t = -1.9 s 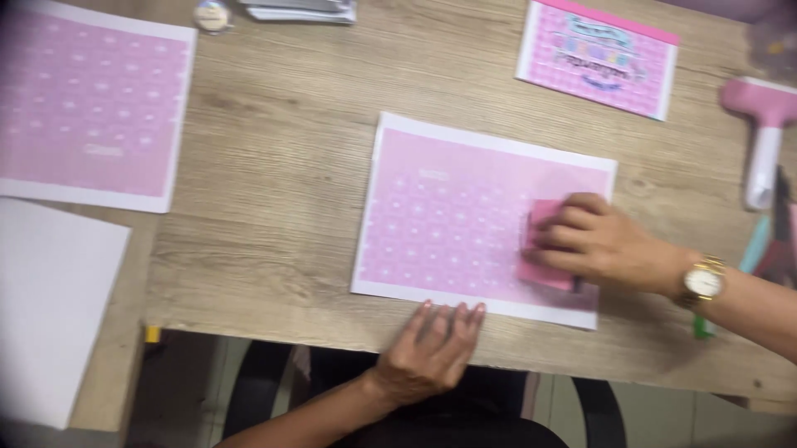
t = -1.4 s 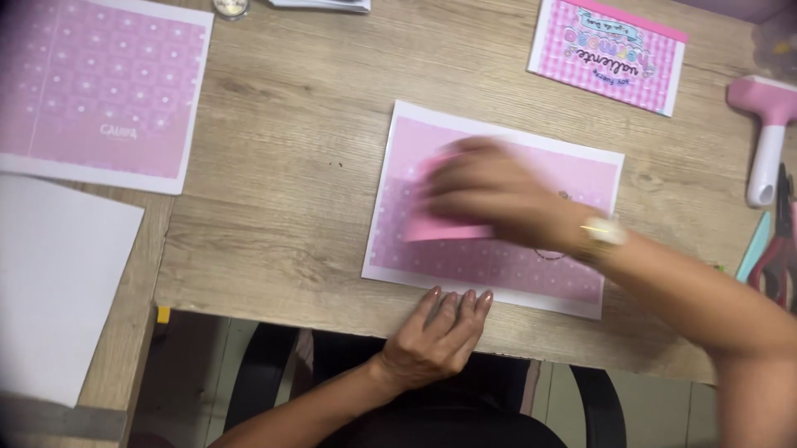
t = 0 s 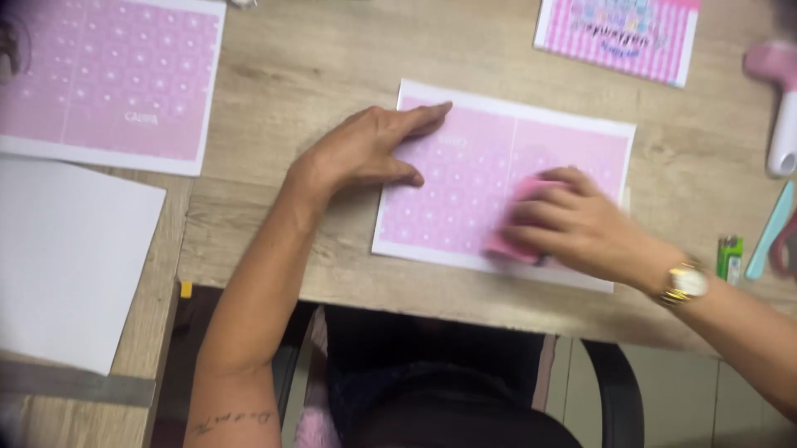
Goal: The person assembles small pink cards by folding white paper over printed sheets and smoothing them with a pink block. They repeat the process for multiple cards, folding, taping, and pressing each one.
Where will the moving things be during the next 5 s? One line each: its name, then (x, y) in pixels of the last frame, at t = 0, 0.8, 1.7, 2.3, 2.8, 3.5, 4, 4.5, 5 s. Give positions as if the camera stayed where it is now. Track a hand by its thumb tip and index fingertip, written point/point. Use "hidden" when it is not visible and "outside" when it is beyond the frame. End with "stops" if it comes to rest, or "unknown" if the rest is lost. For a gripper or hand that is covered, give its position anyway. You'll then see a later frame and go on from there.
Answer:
pink squeegee block: (521, 221) (623, 302) (675, 308) (715, 325) (636, 345) (714, 304) (525, 240) (595, 266) (642, 261)
piece of masking tape: (625, 202) (625, 202) (656, 191) (680, 183) (674, 165) (538, 346) (528, 335) stops
left hand: (414, 189)/(448, 106) (417, 185)/(453, 107) (638, 227)/(632, 225) (689, 173)/(679, 178) (673, 141)/(661, 145) (542, 349)/(534, 344) (456, 215)/(467, 170) (430, 209)/(441, 163) (509, 268)/(545, 230)
right hand: (513, 244)/(500, 234) (618, 312)/(599, 295) (669, 298)/(688, 259) (726, 317)/(752, 283) (623, 328)/(622, 302) (727, 279)/(734, 258) (523, 264)/(513, 252) (595, 286)/(569, 279) (636, 283)/(633, 256)

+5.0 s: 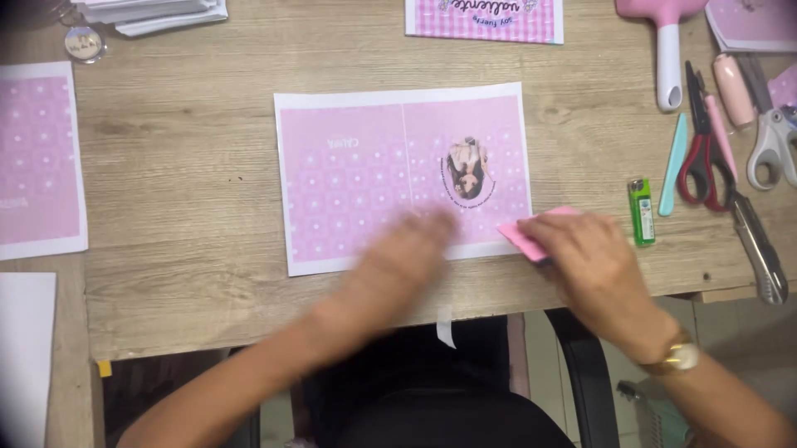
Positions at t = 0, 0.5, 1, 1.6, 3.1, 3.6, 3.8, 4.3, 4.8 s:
pink squeegee block: (533, 235) (500, 167) (506, 220) (492, 104) (350, 201) (351, 208) (248, 233) (492, 154) (232, 171)
left hand: (422, 274)/(444, 229) (483, 316)/(491, 261) (499, 305)/(493, 250) (496, 296)/(493, 250) (551, 314)/(517, 249) (553, 312)/(537, 256) (552, 308)/(534, 256) (544, 310)/(535, 253) (538, 304)/(532, 252)
right hand: (536, 256)/(523, 233) (497, 181)/(493, 163) (523, 217)/(511, 205) (501, 115)/(492, 106) (379, 219)/(357, 223) (377, 223)/(359, 223) (275, 228)/(254, 227) (503, 161)/(478, 156) (243, 182)/(238, 165)

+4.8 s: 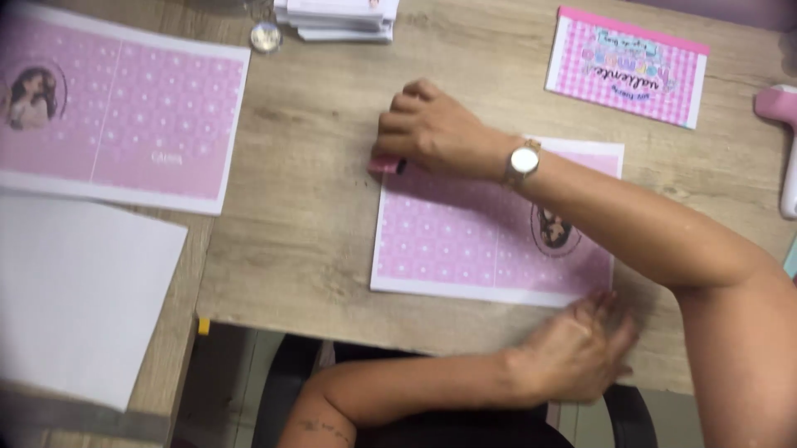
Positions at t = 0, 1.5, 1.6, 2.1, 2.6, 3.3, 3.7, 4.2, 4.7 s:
pink squeegee block: (387, 159) (763, 247) (763, 247) (763, 247) (763, 247) (763, 247) (763, 247) (763, 247) (737, 203)
pink printed sheet: (498, 221) (564, 159) (609, 163) (632, 214) (669, 145) outside outside outside outside
pink printed sheet: (106, 109) (106, 109) (106, 109) (106, 109) (106, 109) (191, 119) (174, 106) (188, 123) (451, 218)
left hand: (625, 366)/(630, 311) (430, 199)/(414, 170) (462, 204)/(445, 171) (443, 181)/(470, 155) (540, 237)/(525, 272) (193, 189)/(165, 164) (167, 189)/(165, 163) (235, 160)/(219, 153) (542, 312)/(596, 300)
right hand: (380, 170)/(379, 153) (742, 297)/(674, 233) (653, 291)/(632, 236) (686, 260)/(675, 218) (566, 298)/(570, 257) outside outside outside (717, 228)/(712, 196)

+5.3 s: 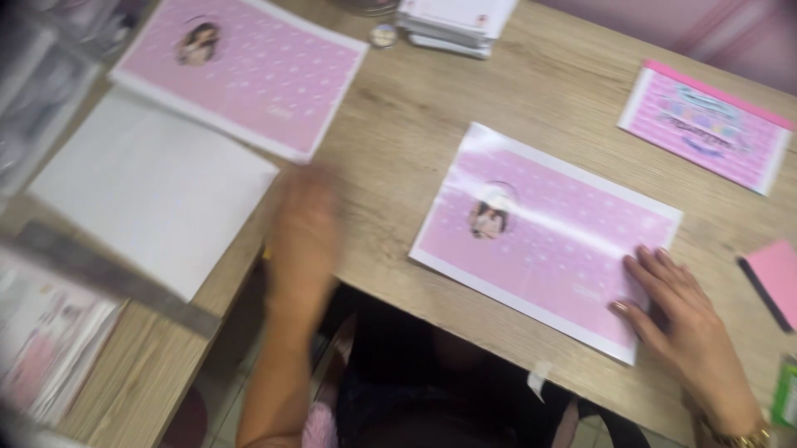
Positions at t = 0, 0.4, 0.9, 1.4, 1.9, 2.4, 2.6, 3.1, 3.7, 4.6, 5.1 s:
white backed laminating sheet: (156, 189) (142, 182) (183, 173) (437, 222) (457, 220) (437, 309) (520, 365) (539, 384) (554, 400) (526, 318) (540, 369)
left hand: (330, 209)/(333, 175) (238, 203)/(250, 183) (210, 173)/(190, 185) (498, 336)/(492, 309) (598, 344)/(635, 331) (554, 351)/(575, 346) (524, 325)/(547, 310) (503, 339)/(514, 332) (475, 314)/(500, 328) (451, 264)/(429, 260) (469, 362)/(482, 380)
right hand: (614, 315)/(622, 260) (612, 315)/(620, 260) (618, 317)/(630, 267) (470, 338)/(487, 260) (519, 361)/(513, 318) (521, 399)/(524, 394) (512, 376)/(510, 370) (537, 348)/(509, 336) (526, 325)/(504, 312) (586, 338)/(618, 283) (534, 396)/(543, 324)

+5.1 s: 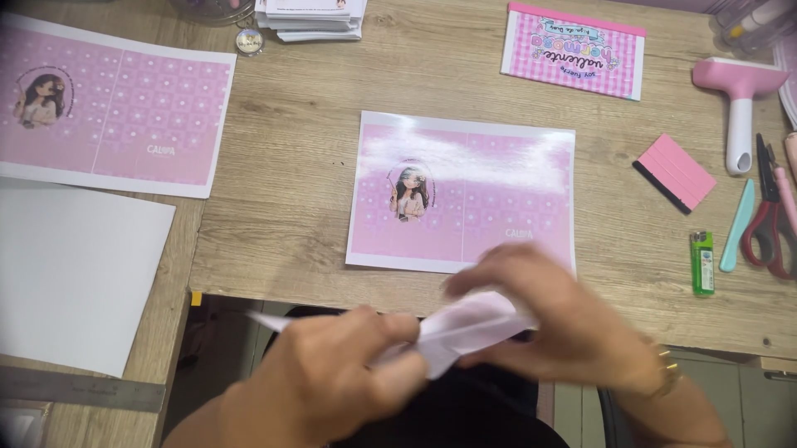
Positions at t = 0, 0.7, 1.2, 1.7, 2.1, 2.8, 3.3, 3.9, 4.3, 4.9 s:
white backed laminating sheet: (448, 333) (408, 326) (413, 356) (393, 362) (421, 363) (475, 209) (458, 204) (452, 198) stops
left hand: (397, 348)/(413, 360) (412, 323)/(402, 299) (381, 338)/(396, 330) (336, 363)/(364, 366) (336, 337)/(337, 298) (365, 216)/(367, 167) (362, 211)/(365, 168) (357, 204)/(365, 164) (360, 204)/(365, 168) (376, 189)/(379, 158)
right hand: (469, 356)/(458, 287) (434, 317)/(430, 308) (463, 323)/(425, 325) (504, 349)/(494, 334) (525, 327)/(516, 312) (558, 239)/(563, 227) (544, 231)/(546, 219) (543, 224)/(547, 211) (553, 221)/(566, 208) (553, 216)/(569, 209)

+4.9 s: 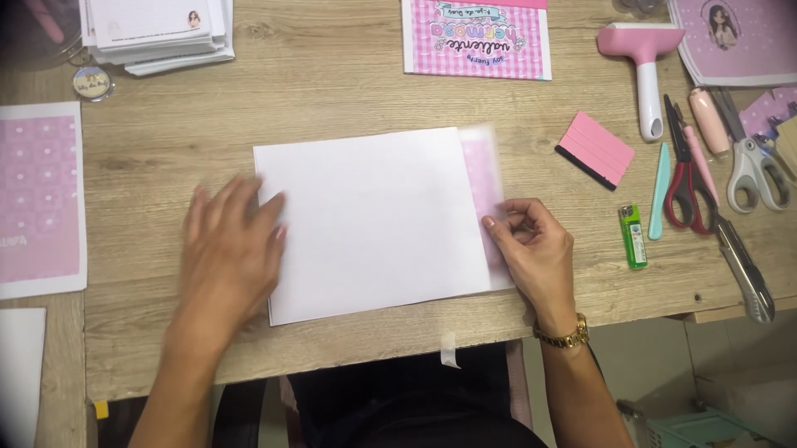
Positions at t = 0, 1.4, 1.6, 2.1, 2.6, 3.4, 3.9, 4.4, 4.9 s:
pink squeegee block: (595, 149) (595, 149) (595, 149) (581, 141) (536, 259) (536, 105) (594, 140) stops
piece of masking tape: (448, 351) (448, 351) (448, 351) (448, 351) (448, 351) (448, 351) (448, 351) (445, 356) (549, 247)
left hand: (292, 231)/(289, 193) (467, 229)/(488, 192) (482, 295)/(511, 256) (486, 319)/(517, 288) (508, 337)/(500, 284) (507, 325)/(513, 277) (449, 271)/(463, 219) (447, 277)/(462, 227) (461, 258)/(472, 216)
right hand: (490, 221)/(505, 210) (423, 159)/(403, 109) (425, 170)/(408, 114) (565, 180)/(579, 153) (535, 270)/(521, 258) (531, 108)/(528, 95) (464, 376)/(465, 333) (438, 388)/(445, 343) (561, 262)/(551, 266)

